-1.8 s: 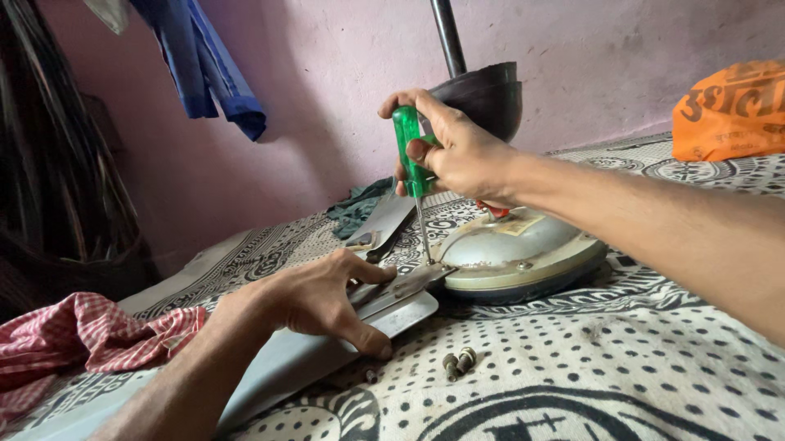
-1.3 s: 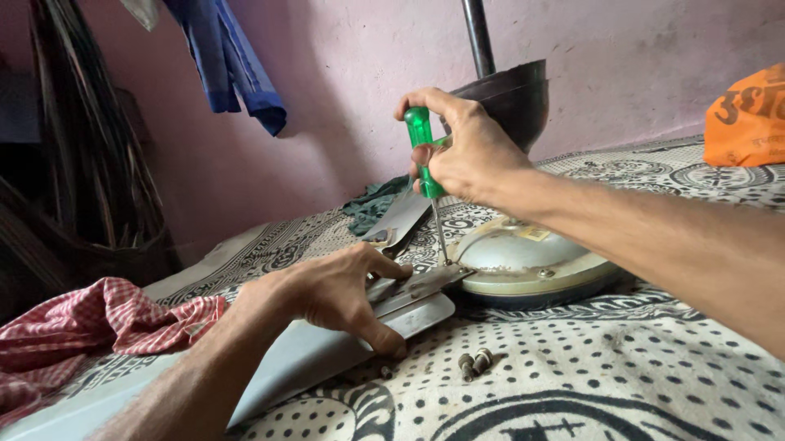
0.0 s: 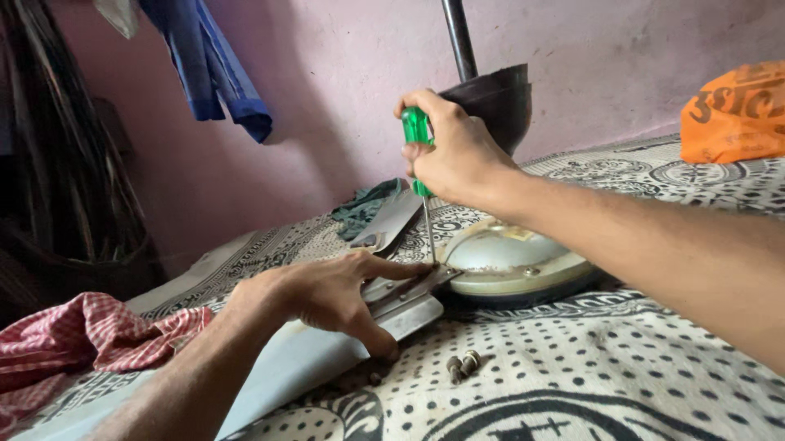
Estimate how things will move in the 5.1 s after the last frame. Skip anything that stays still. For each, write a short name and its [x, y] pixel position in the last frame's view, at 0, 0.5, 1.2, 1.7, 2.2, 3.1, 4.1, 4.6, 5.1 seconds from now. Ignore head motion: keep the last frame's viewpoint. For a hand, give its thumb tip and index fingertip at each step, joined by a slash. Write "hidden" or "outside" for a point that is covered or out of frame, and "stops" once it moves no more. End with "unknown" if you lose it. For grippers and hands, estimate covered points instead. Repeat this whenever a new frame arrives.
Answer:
left hand: [376, 358]/[423, 271] [379, 355]/[427, 270] [384, 351]/[398, 248] [384, 352]/[401, 267] [382, 350]/[400, 267] [386, 349]/[401, 267] [384, 350]/[399, 273] [384, 354]/[404, 274] [383, 352]/[410, 272]
right hand: [410, 148]/[401, 118] [428, 137]/[408, 103] [433, 157]/[388, 117] [413, 147]/[392, 118] [413, 146]/[389, 118] [406, 140]/[397, 119] [418, 146]/[383, 122] [416, 150]/[388, 126] [394, 147]/[409, 114]

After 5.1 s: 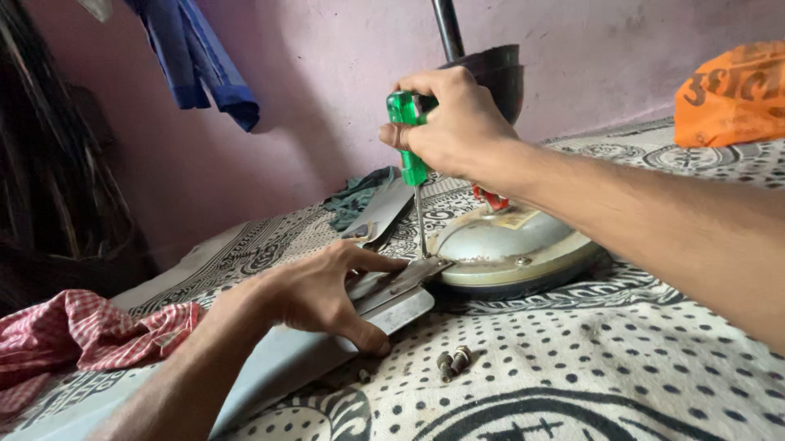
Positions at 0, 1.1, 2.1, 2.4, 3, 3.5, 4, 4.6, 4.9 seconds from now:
green-handled screwdriver: [413, 167] [416, 165] [405, 171] [404, 182] [408, 162] [423, 152] [422, 159] [415, 162] [403, 163]
grey fan blade with metal bracket: [253, 367] [255, 368] [250, 373] [253, 375] [248, 375] [234, 352] [241, 331] [206, 333] [206, 333]
left hand: [374, 349]/[401, 266] [378, 349]/[397, 263] [368, 349]/[397, 269] [372, 354]/[396, 269] [368, 351]/[394, 268] [358, 334]/[384, 257] [348, 317]/[375, 245] [365, 277]/[373, 222] [394, 253]/[388, 210]
right hand: [382, 137]/[397, 102] [377, 143]/[392, 94] [408, 149]/[371, 109] [408, 155]/[371, 110] [391, 127]/[375, 89] [392, 124]/[388, 88] [397, 124]/[389, 90] [403, 140]/[393, 99] [404, 140]/[403, 99]

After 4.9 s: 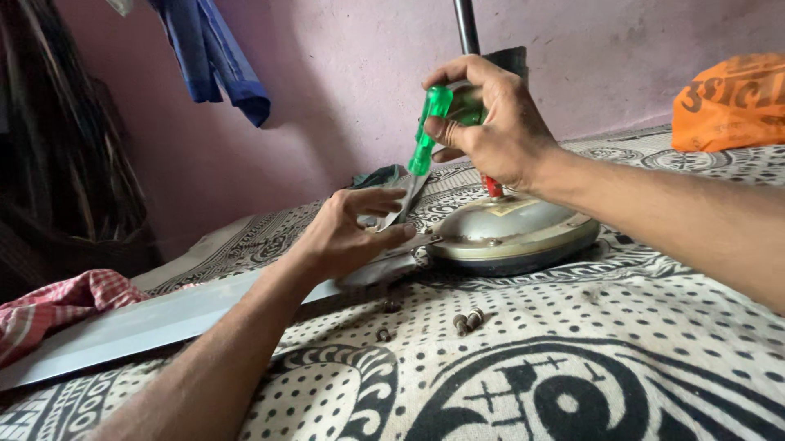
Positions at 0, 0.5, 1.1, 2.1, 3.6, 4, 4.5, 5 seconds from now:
green-handled screwdriver: [423, 151] [444, 185] [482, 200] [489, 197] [555, 187] [607, 157] [626, 173] [605, 180]
ceiling fan motor with downrod and black canopy: [510, 233] [529, 234] [560, 225] [596, 230] [656, 241] stops
grey fan blade with metal bracket: [223, 306] [223, 306] [223, 306] [223, 306] [257, 312] [266, 318] stops
left hand: [409, 234]/[404, 197] [382, 202]/[387, 194] [394, 231]/[393, 223] [397, 238]/[395, 238] [330, 309]/[349, 249] [341, 296]/[351, 253] [364, 284]/[359, 243] [456, 268]/[439, 232]
right hand: [426, 129]/[426, 91] [482, 183]/[472, 175] [514, 202]/[496, 192] [509, 177]/[506, 187] [567, 150]/[570, 172] [611, 118]/[622, 136] [642, 150]/[647, 163] [612, 156]/[621, 171]

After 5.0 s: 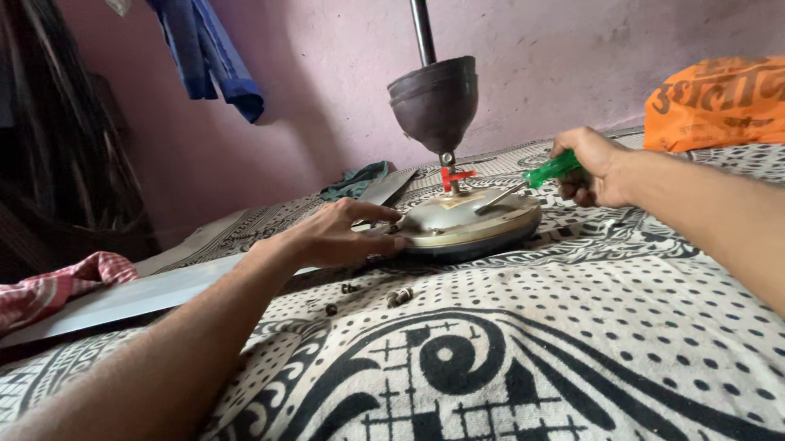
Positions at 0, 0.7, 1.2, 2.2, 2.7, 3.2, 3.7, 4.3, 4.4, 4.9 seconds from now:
green-handled screwdriver: [540, 175] [549, 214] [556, 220] stops
grey fan blade with metal bracket: [202, 282] [211, 276] [222, 278] [244, 266] [244, 263] [242, 277] [194, 269] [208, 266] [205, 267] [189, 256]
left hand: [399, 251]/[394, 220] [389, 249]/[389, 223] [326, 249]/[323, 237] [162, 254]/[148, 286] [113, 259]/[93, 284] [57, 326]/[40, 339] outside/[28, 300] outside/[38, 304] outside/[50, 293] outside/[1, 271]
right hand: [554, 154]/[561, 167] [549, 198]/[556, 210] [475, 139]/[491, 152] [367, 245]/[351, 246] [365, 251]/[350, 240] [354, 268]/[324, 254] [334, 255]/[293, 250] [343, 255]/[304, 253] [341, 258]/[306, 253] [343, 243]/[304, 234]

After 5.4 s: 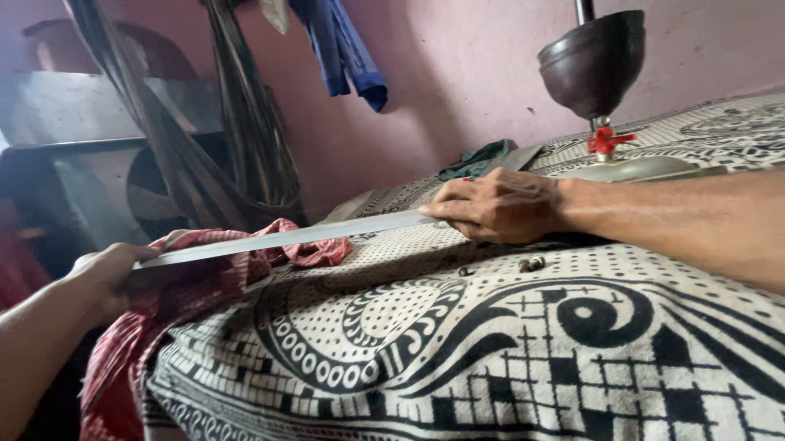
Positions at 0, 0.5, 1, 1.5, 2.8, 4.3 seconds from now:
ceiling fan motor with downrod and black canopy: [630, 173] [630, 173] [630, 173] [630, 173] [602, 199] [565, 202]
grey fan blade with metal bracket: [321, 233] [313, 229] [302, 214] [352, 213] [379, 226] [416, 226]
left hand: [152, 249]/[156, 259] [135, 246]/[141, 248] [97, 214]/[118, 216] [320, 210]/[331, 215] [407, 225]/[408, 233] [461, 200]/[446, 185]
right hand: [456, 226]/[426, 208] [459, 225]/[422, 210] [458, 219]/[426, 201] [446, 227]/[438, 209] [590, 138]/[595, 145] [518, 181]/[508, 165]

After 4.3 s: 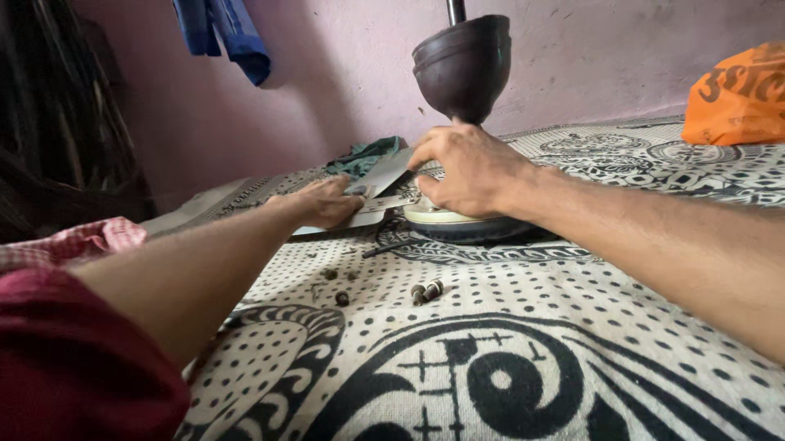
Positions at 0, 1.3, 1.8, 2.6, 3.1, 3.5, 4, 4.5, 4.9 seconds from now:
ceiling fan motor with downrod and black canopy: [472, 212] [471, 209] [469, 214] [468, 218] [470, 215] [476, 215] [476, 213] [485, 210] [490, 208]
grey fan blade with metal bracket: [307, 225] [285, 235] stops
grey fan blade with metal bracket: [384, 174] [384, 168] [392, 175] [401, 162] [388, 169] [376, 145] [386, 184] [393, 186] [385, 190]
left hand: [363, 198]/[349, 180] [378, 182]/[374, 180] [381, 179]/[381, 171] [380, 165]/[379, 169] [364, 171]/[363, 177] [331, 136]/[332, 138] [364, 185]/[352, 186] [360, 195]/[322, 189] [324, 187]/[326, 199]
right hand: [423, 183]/[414, 164] [422, 196]/[406, 171] [419, 201]/[405, 179] [421, 202]/[408, 188] [419, 200]/[412, 187] [428, 201]/[420, 190] [431, 201]/[422, 192] [473, 102]/[517, 67] [474, 140]/[470, 151]

